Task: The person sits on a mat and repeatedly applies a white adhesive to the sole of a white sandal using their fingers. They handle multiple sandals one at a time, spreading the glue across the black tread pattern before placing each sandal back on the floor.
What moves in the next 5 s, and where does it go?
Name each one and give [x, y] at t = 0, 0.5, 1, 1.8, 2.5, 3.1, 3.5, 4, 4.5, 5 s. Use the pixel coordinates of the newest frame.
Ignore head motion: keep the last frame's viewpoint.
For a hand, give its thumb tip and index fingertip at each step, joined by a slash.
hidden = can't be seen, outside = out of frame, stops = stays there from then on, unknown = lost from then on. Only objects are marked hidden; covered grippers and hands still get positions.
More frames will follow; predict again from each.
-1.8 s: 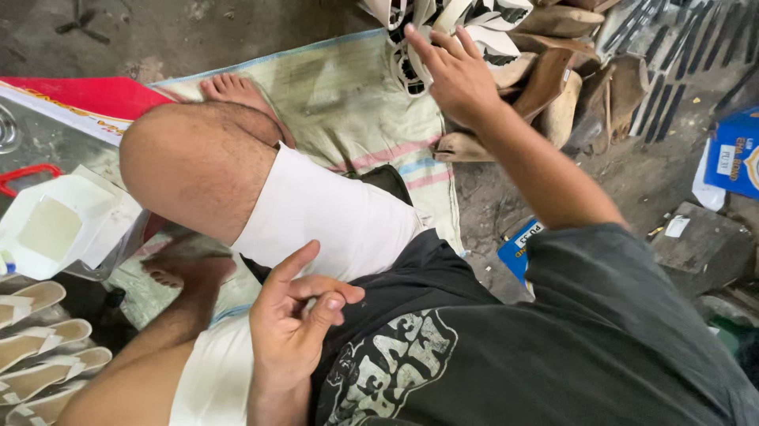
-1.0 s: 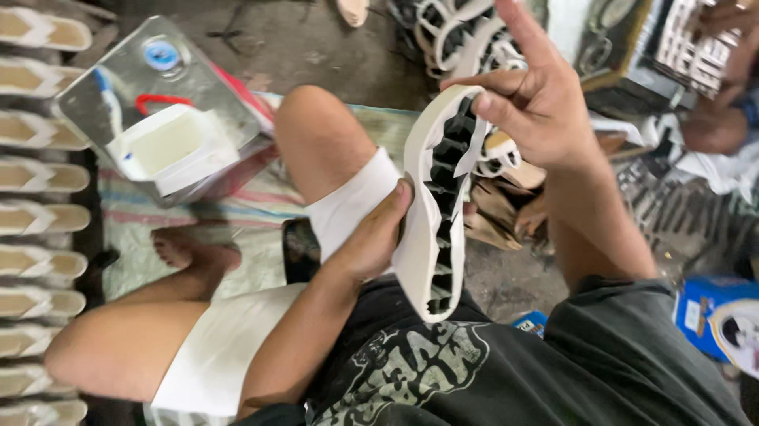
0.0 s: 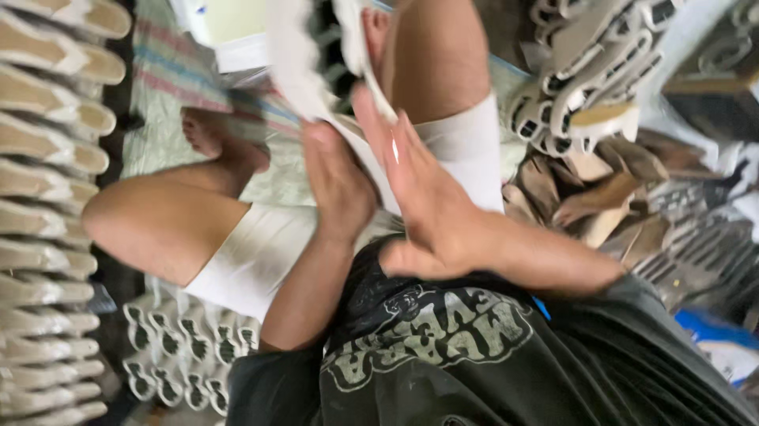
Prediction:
white wedge sandal sole: [336, 71] [286, 187] [321, 192] [369, 203] [361, 206] [349, 200] [330, 191] [354, 204] [347, 201] [326, 196]
left hand: [316, 127]/[349, 120] [247, 192]/[287, 169] [285, 207]/[320, 171] [321, 218]/[338, 167] [312, 223]/[328, 166] [304, 212]/[328, 167] [290, 203]/[314, 165] [302, 219]/[323, 167] [301, 226]/[312, 170] [289, 230]/[290, 174]
right hand: [394, 248]/[405, 131] outside outside/[357, 0] [348, 171]/[298, 119] [370, 204]/[311, 167] [298, 23]/[286, 2] outside [358, 208]/[316, 168] [396, 220]/[347, 176] [403, 240]/[350, 206]

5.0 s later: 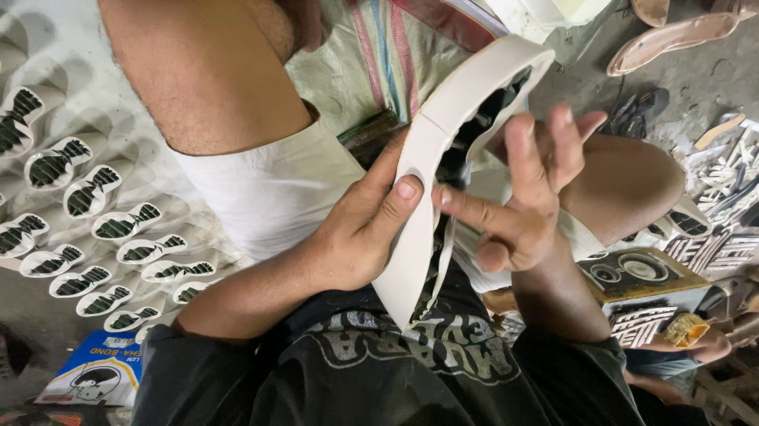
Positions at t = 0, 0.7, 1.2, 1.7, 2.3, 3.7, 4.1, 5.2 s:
white wedge sandal sole: [444, 175] [380, 115] [427, 125] [450, 134] [437, 138] [446, 134] [445, 137] [406, 98]
left hand: [413, 181]/[427, 121] [349, 118]/[404, 115] [390, 153]/[400, 99] [417, 177]/[416, 109] [407, 166]/[398, 106] [397, 151]/[424, 106] [397, 156]/[415, 108] [363, 122]/[380, 85]
right hand: [492, 278]/[431, 195] [580, 5]/outside [560, 139]/[518, 101] [491, 245]/[437, 168] [475, 309]/[432, 232] [499, 265]/[450, 176] [459, 299]/[418, 203] [567, 92]/[615, 74]

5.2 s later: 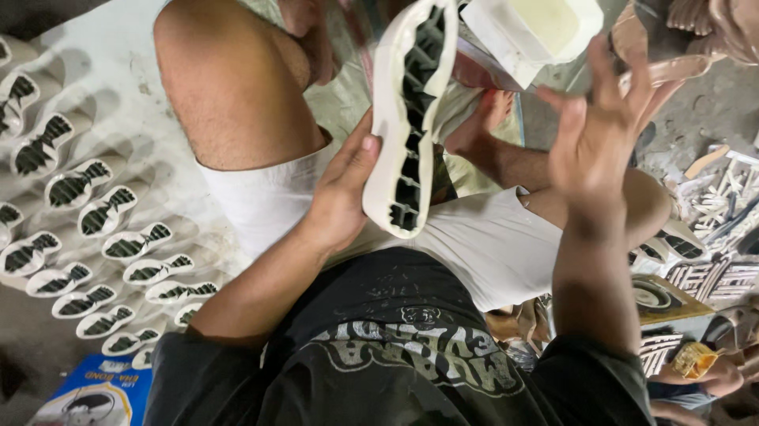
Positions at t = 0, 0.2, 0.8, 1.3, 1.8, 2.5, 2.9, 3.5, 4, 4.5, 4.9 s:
white wedge sandal sole: [410, 116] [420, 121] [428, 137] [434, 142] [436, 142] [372, 126] [389, 146] [412, 178] [419, 197] [422, 204] [423, 205]
left hand: [371, 136]/[386, 105] [384, 144]/[392, 103] [397, 151]/[400, 108] [400, 153]/[412, 111] [396, 149]/[415, 117] [367, 176]/[352, 85] [318, 119]/[358, 69] [370, 199]/[395, 117] [377, 190]/[410, 122] [376, 175]/[416, 120] [374, 166]/[413, 120]
right hand: [559, 112]/[602, 95] [526, 238]/[455, 191] [459, 285]/[420, 217] [468, 301]/[420, 238] [477, 300]/[429, 245] [577, 20]/[564, 19] [606, 195]/[544, 107] [479, 256]/[438, 160] [472, 234]/[451, 128] [462, 251]/[422, 161] [462, 257]/[422, 173]

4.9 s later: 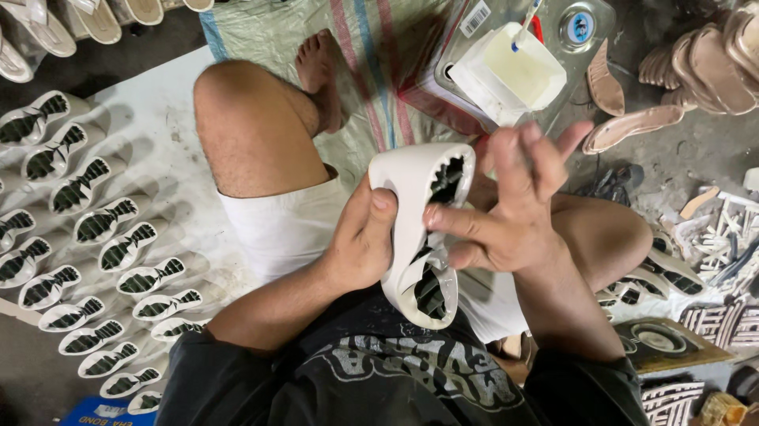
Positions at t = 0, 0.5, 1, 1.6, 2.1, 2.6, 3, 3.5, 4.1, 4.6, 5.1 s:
white wedge sandal sole: [422, 232] [412, 203] [413, 215] [435, 226] [436, 213] [432, 203] [431, 198] [413, 182] [444, 173] [452, 182] [447, 181]
left hand: [381, 196]/[414, 163] [382, 171]/[409, 171] [388, 177]/[411, 162] [407, 201]/[411, 162] [405, 203]/[399, 157] [406, 205]/[387, 154] [405, 202]/[382, 156] [373, 170]/[420, 180] [395, 187]/[406, 147] [405, 197]/[417, 158] [402, 188]/[416, 157]
right hand: [455, 276]/[421, 204] [547, 80]/[539, 77] [527, 187]/[489, 168] [465, 276]/[435, 210] [450, 293]/[422, 230] [449, 310]/[422, 247] [453, 318]/[419, 258] [546, 91]/[537, 90] [461, 281]/[418, 231] [450, 297]/[416, 228] [457, 323]/[406, 263]

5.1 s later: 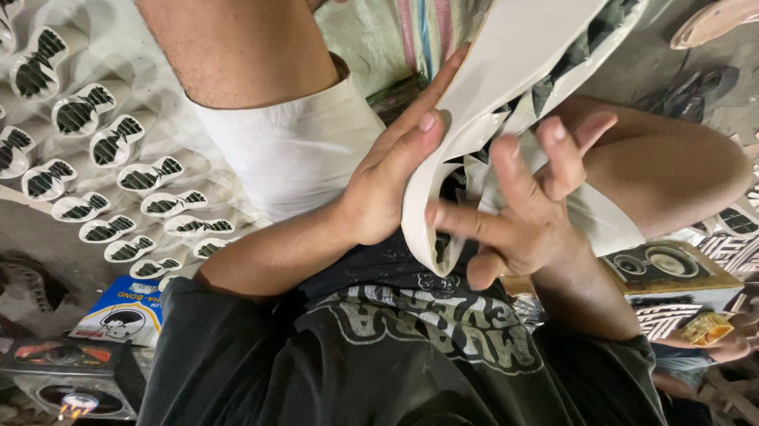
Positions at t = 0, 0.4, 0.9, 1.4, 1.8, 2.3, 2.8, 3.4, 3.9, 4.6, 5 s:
white wedge sandal sole: [498, 106] [495, 116] [469, 104] [424, 80] [429, 66] [451, 68] [466, 135] [535, 54] [460, 23] outside outside
left hand: [432, 117]/[455, 62] [431, 111]/[459, 65] [408, 120]/[435, 55] [363, 107]/[379, 27] [367, 93]/[386, 3] [357, 71]/[462, 69] [353, 141]/[491, 60] [497, 151]/[507, 104] [346, 195]/[338, 150] [100, 65]/[79, 77] [115, 62]/[86, 82]
right hand: [484, 295]/[426, 214] [485, 303]/[425, 227] [481, 275]/[442, 167] [468, 290]/[427, 193] [473, 287]/[433, 163] [566, 208]/[738, 100] [560, 188]/[701, 96] [565, 207]/[612, 87] [552, 127]/outside [686, 102]/outside [615, 130]/outside

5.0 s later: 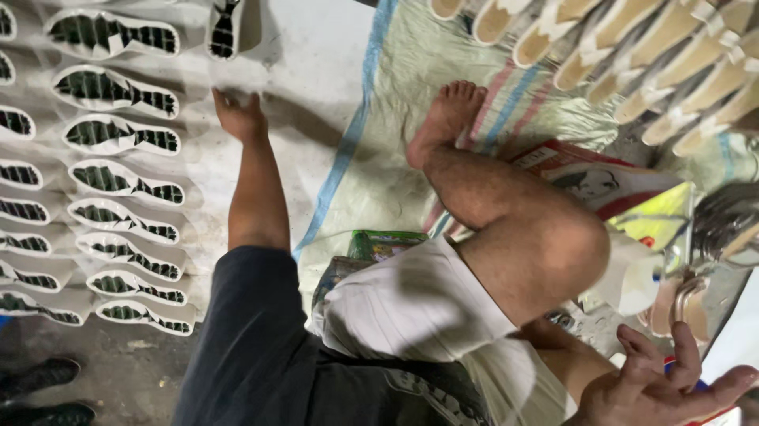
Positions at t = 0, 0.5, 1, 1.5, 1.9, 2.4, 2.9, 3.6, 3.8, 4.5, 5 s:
white wedge sandal sole: hidden hidden [548, 396] outside [654, 424] [622, 326] [515, 327] [575, 209] [537, 277] [507, 252] [531, 278]
left hand: [252, 70]/[203, 60] [462, 117]/[447, 128] [693, 212]/[678, 186] [580, 383]/[637, 379] outside [676, 319]/[657, 373] [550, 316]/[545, 299] [640, 205]/[606, 193] [586, 254]/[569, 254] [544, 211]/[542, 245] [567, 231]/[558, 259]
right hand: [642, 358]/[733, 380] [613, 392]/outside [531, 398]/outside outside outside outside [650, 328]/[745, 385] [627, 419]/[757, 402] [629, 317]/[696, 283] [679, 220]/[681, 200] [721, 289]/[684, 257]

